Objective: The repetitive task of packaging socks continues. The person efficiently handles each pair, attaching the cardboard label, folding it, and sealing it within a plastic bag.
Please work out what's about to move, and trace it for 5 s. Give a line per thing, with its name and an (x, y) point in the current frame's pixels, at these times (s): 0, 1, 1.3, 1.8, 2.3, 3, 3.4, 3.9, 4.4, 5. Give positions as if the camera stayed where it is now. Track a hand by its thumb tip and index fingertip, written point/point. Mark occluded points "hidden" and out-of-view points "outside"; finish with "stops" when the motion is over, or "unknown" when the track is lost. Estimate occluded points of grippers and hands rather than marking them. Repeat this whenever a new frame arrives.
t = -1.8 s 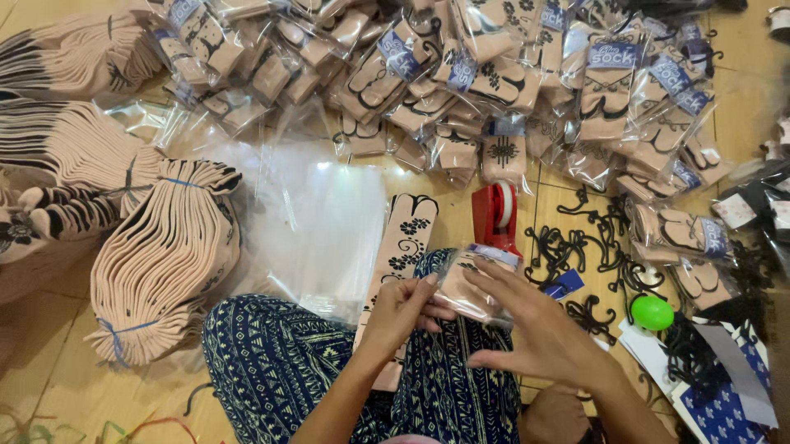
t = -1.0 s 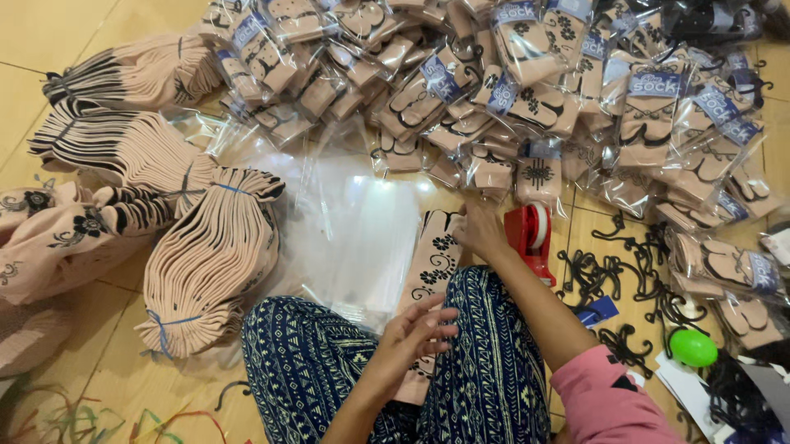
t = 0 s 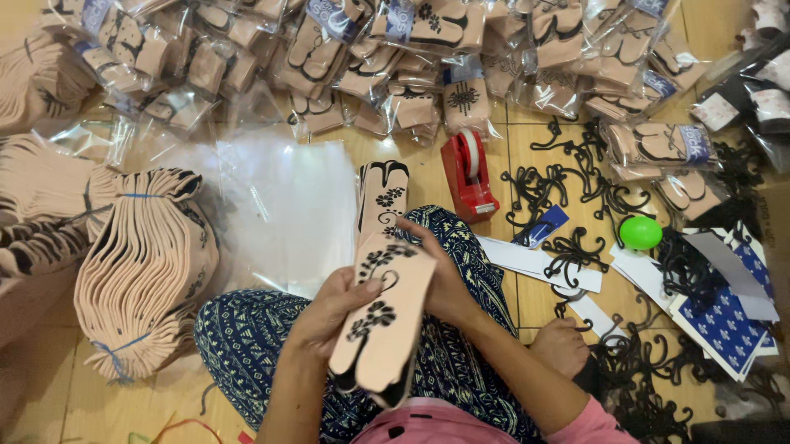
beige floral sock pair with black-edged toes: (385, 308) (438, 286) (436, 286) (441, 288) (452, 292) (464, 328) (460, 336) stops
black plastic sock hook: hidden (578, 216) (579, 216) (578, 186) (443, 231) (407, 263) hidden hidden hidden hidden
blue and white cardboard sock label: (538, 264) (538, 264) (538, 264) (538, 264) (538, 264) (538, 264) (519, 260) (512, 263) (499, 243) (448, 292)
left hand: (382, 284)/(394, 279) (427, 260)/(436, 250) (423, 259)/(431, 250) (430, 244)/(433, 269) (440, 248)/(438, 284) (443, 311)/(434, 268) (438, 283)/(435, 284) (442, 279)/(437, 280) (429, 275)/(421, 270) (405, 308)/(405, 286)
right hand: (387, 303)/(401, 221) (573, 218)/(577, 207) (575, 220)/(578, 208) (569, 192)/(586, 177) (480, 227)/(465, 236) (503, 239)/(500, 234) (515, 273)/(514, 245) (504, 270)/(505, 250) (520, 247)/(519, 243) (489, 283)/(485, 265)

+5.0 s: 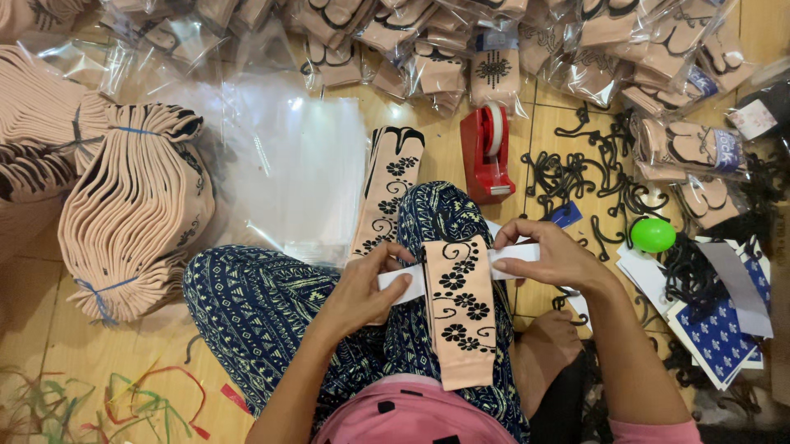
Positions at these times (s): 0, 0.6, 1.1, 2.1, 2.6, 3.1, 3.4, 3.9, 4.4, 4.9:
beige floral sock pair with black-edged toes: (459, 311) (465, 316) (475, 308) (464, 285) (486, 262) (441, 283) (451, 262) (461, 254) (493, 309) (464, 282)
black plastic sock hook: hidden hidden hidden hidden (481, 175) (417, 185) (440, 178) (469, 168) hidden hidden
blue and white cardboard sock label: (459, 271) (455, 273) (465, 267) (439, 262) (445, 249) (387, 276) (415, 255) (440, 272) (453, 335) (434, 279)
clear plastic bag: hidden hidden hidden (315, 188) (299, 195) (402, 219) (398, 245) (379, 252) (386, 243) (437, 237)
left hand: (408, 282)/(410, 260) (453, 253)/(447, 255) (456, 256)/(453, 257) (310, 207)/(263, 191) (299, 217)/(298, 195) (379, 266)/(383, 237) (375, 268)/(369, 268) (421, 276)/(430, 274) (371, 249)/(386, 263) (428, 247)/(394, 207)
right hand: (496, 266)/(494, 248) (468, 263)/(468, 259) (497, 198)/(496, 210) (427, 286)/(470, 251) (497, 238)/(502, 201) (421, 256)/(418, 251) (511, 211)/(451, 227) (463, 248)/(467, 273) (495, 275)/(485, 218) (460, 261)/(468, 277)

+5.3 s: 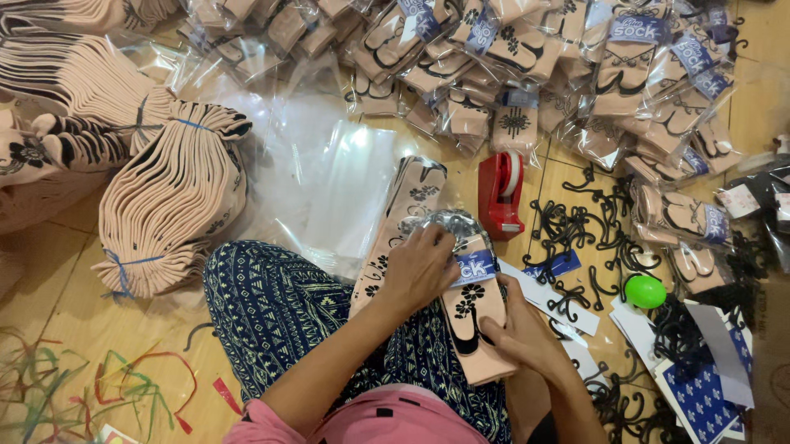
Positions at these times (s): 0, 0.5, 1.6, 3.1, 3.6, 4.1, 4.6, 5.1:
beige floral sock pair with black-edged toes: (475, 302) (427, 235) (478, 330) (457, 231) (465, 242) (471, 259) outside outside
beige floral split-toe sock pair: (399, 228) (399, 228) (399, 228) (399, 228) (399, 228) (399, 228) (399, 228) (395, 201)
black plastic sock hook: hidden hidden (479, 268) hidden (473, 173) hidden hidden hidden
blue and white cardboard sock label: (473, 268) (402, 215) (478, 332) (459, 195) (474, 203) (483, 221) outside outside
clear plastic bag: (467, 271) (432, 237) (478, 330) (457, 233) (466, 245) (471, 262) outside outside
left hand: (457, 258)/(445, 243) (453, 265)/(443, 266) (478, 289)/(472, 272) (446, 265)/(441, 277) (446, 272)/(439, 285) (448, 266)/(446, 282) (419, 267)/(419, 233) (386, 234)/(412, 241)
right hand: (484, 321)/(493, 279) (488, 282)/(498, 249) (484, 249)/(487, 275) (499, 243)/(508, 247) (505, 255)/(509, 265) (488, 258)/(502, 247) (544, 89)/(545, 90) (422, 182)/(426, 181)

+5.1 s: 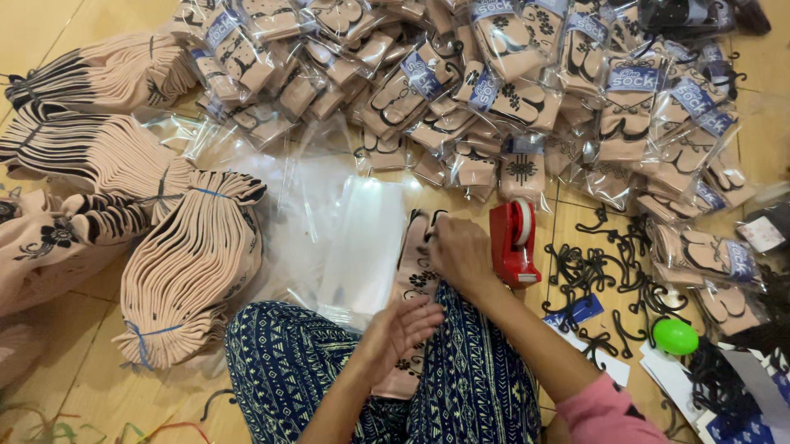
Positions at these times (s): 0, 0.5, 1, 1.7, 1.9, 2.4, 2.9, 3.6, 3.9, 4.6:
beige floral split-toe sock pair: (416, 277) (461, 328) (477, 362) (475, 362) (481, 364) (486, 372) (494, 382) (477, 353) (491, 394) (488, 389)
black plastic sock hook: hidden (596, 349) (596, 349) (591, 344) (596, 345) (624, 309) (510, 320) (462, 356) hidden hidden
blue and white cardboard sock label: (588, 354) (588, 354) (588, 354) (588, 354) (588, 354) (588, 354) (588, 354) (588, 354) (563, 340) (562, 284)
left hand: (405, 295)/(431, 298) (455, 318)/(469, 292) (480, 324)/(480, 316) (472, 326)/(467, 321) (480, 309)/(482, 316) (498, 317)/(477, 337) (510, 324)/(484, 355) (485, 380)/(450, 312) (480, 380)/(481, 327) (470, 337)/(460, 319)
right hand: (437, 236)/(441, 235) (457, 354)/(474, 289) (510, 407)/(509, 372) (577, 352)/(589, 355) (588, 357)/(609, 361) (608, 318)/(612, 309) (520, 317)/(502, 315) (531, 366)/(528, 318) (532, 344)/(539, 301) (589, 298)/(593, 293)

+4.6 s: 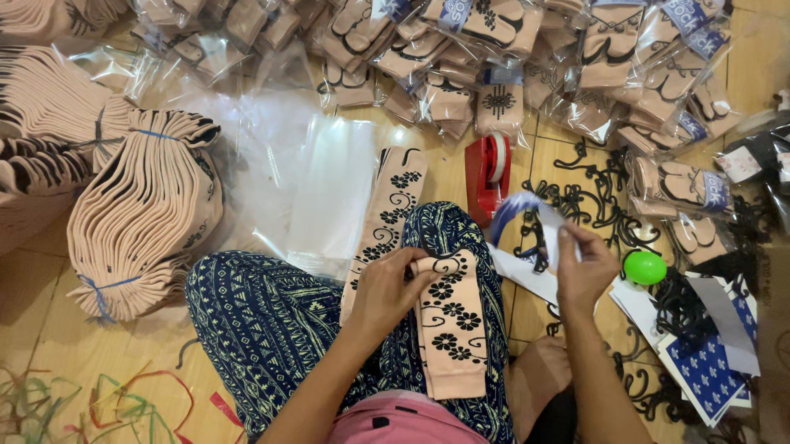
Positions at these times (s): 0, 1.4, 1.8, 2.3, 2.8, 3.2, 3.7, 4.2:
beige floral split-toe sock pair: (452, 323) (478, 320) (480, 319) (488, 318) (482, 303) (508, 296) (483, 288) (458, 278)
black plastic sock hook: hidden hidden hidden hidden hidden hidden (481, 211) (458, 198)
blue and white cardboard sock label: (533, 220) (476, 279) (478, 279) (474, 273) (471, 276) (506, 262) (481, 271) (455, 255)
clear plastic bag: hidden hidden hidden hidden (330, 184) (316, 199) (307, 213) (406, 259)
left hand: (436, 274)/(426, 257) (460, 271)/(454, 269) (457, 267)/(455, 271) (460, 268)/(455, 271) (345, 215)/(307, 195) (295, 219)/(283, 214) (279, 222)/(294, 219) (424, 294)/(424, 279)
right hand: (560, 232)/(564, 227) (497, 209)/(510, 202) (502, 237)/(502, 240) (461, 285)/(493, 281) (451, 280)/(483, 259) (503, 281)/(513, 255) (491, 271)/(487, 260) (459, 269)/(458, 292)

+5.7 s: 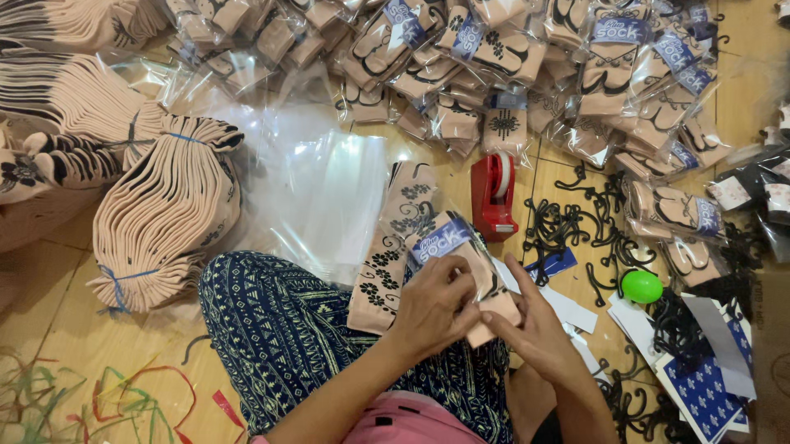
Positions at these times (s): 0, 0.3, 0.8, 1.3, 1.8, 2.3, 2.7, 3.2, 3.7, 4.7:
beige floral split-toe sock pair: (467, 277) (429, 255) (495, 354) (484, 352) (441, 270) (478, 317) (472, 232) (455, 231) (467, 235) hidden
black plastic sock hook: hidden (375, 218) (427, 246) (478, 274) (367, 212) hidden hidden hidden hidden hidden
blue and white cardboard sock label: (442, 242) (397, 236) (497, 308) (472, 336) (417, 250) (468, 369) (464, 191) (458, 196) (478, 203) hidden
clear plastic bag: (459, 269) (433, 258) (495, 347) (484, 350) (445, 275) (481, 295) (471, 256) (455, 233) (467, 238) hidden
left hand: (476, 301)/(465, 296) (474, 300)/(460, 294) (515, 344)/(513, 319) (474, 291)/(465, 278) (378, 212)/(375, 212) (483, 286)/(465, 268) (452, 284)/(468, 279) (429, 262)/(423, 279) (438, 257)/(426, 274) (391, 259)/(378, 219)
right hand: (485, 314)/(505, 255) (478, 298)/(490, 249) (479, 250)/(473, 254) (479, 249)/(484, 284) (504, 275)/(499, 285) (551, 250)/(521, 240) (521, 294)/(520, 282) (497, 227)/(515, 218) (506, 251)/(510, 256) (525, 95)/(559, 78)

